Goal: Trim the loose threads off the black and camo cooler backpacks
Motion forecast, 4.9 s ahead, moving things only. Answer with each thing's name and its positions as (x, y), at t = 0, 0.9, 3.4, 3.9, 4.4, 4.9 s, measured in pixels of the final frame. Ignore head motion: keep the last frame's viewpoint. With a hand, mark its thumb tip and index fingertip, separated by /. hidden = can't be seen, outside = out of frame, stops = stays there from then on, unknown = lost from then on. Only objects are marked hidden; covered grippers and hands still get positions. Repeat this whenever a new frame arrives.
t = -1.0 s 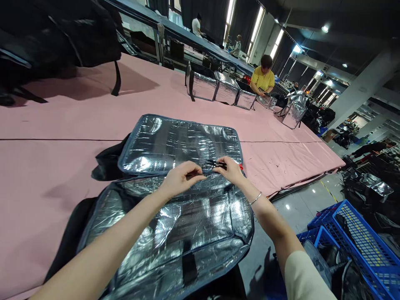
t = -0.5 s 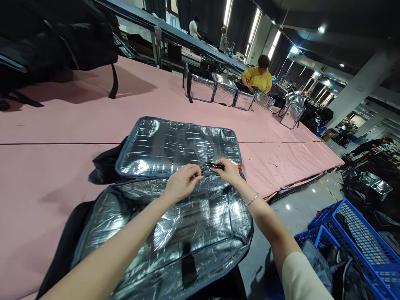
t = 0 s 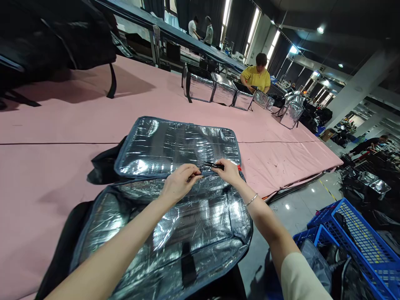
black cooler backpack with silver lining: (172, 202) (171, 203) (171, 209) (172, 212) (174, 213) (177, 215)
black thread snips with red tassel: (215, 166) (215, 166) (262, 241) (261, 243) (261, 245) (256, 220)
left hand: (201, 174)/(199, 176) (197, 172)/(200, 170) (161, 216)/(155, 211) (203, 192)/(202, 202) (202, 192)/(201, 202) (202, 200)/(203, 208)
right hand: (212, 169)/(214, 167) (215, 168)/(214, 167) (255, 245)/(254, 237) (252, 248)/(253, 243) (251, 251)/(253, 245) (245, 218)/(246, 224)

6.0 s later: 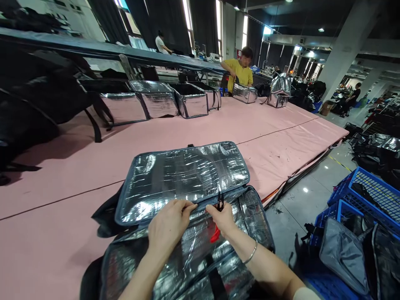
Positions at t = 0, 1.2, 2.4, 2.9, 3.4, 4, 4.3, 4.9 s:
black thread snips with red tassel: (221, 203) (207, 212) (228, 191) (230, 197) (228, 198) (225, 209) (229, 206) (231, 210)
left hand: (191, 204)/(191, 210) (188, 204)/(187, 209) (199, 210)/(204, 209) (207, 216)/(208, 215) (210, 205)/(206, 212) (210, 205)/(205, 215) stops
right hand: (205, 205)/(213, 211) (201, 215)/(203, 214) (218, 194)/(223, 202) (221, 200)/(226, 206) (219, 200)/(221, 207) (222, 214)/(226, 211) (227, 210)/(229, 208) (229, 212)/(229, 213)

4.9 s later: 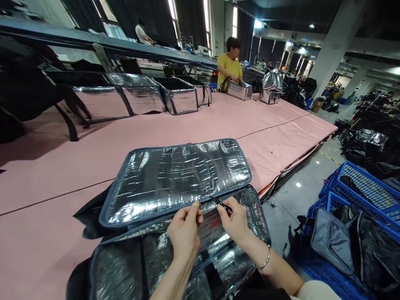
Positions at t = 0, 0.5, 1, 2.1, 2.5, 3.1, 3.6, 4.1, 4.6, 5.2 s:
black thread snips with red tassel: (223, 205) (215, 206) (214, 197) (216, 190) (193, 211) (185, 213) (186, 212) (186, 211) (187, 209) (187, 195)
left hand: (202, 201)/(197, 212) (200, 201)/(197, 212) (200, 200)/(198, 211) (136, 221)/(150, 216) (134, 226)/(152, 221) (138, 227)/(153, 223) (137, 226)/(150, 223) (134, 226)/(147, 223) (134, 225)/(147, 220) (152, 202)/(155, 206)
right hand: (221, 207)/(222, 208) (214, 207)/(215, 208) (215, 198)/(215, 194) (218, 192)/(217, 195) (189, 214)/(191, 211) (179, 218)/(181, 216) (182, 217)/(184, 214) (180, 218)/(184, 214) (181, 214)/(185, 212) (192, 196)/(189, 194)

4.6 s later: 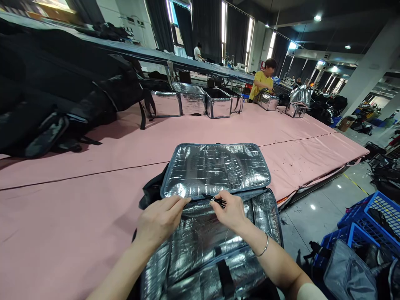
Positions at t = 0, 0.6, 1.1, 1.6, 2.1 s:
black cooler backpack with silver lining: (212, 219) (211, 210) stops
black thread snips with red tassel: (216, 200) (217, 188) (206, 187) stops
left hand: (180, 202)/(188, 201) (192, 187)/(192, 191) stops
right hand: (212, 203)/(214, 202) (221, 189)/(219, 187) (210, 186)/(209, 186) (214, 183)/(213, 186) (212, 185)/(211, 188)

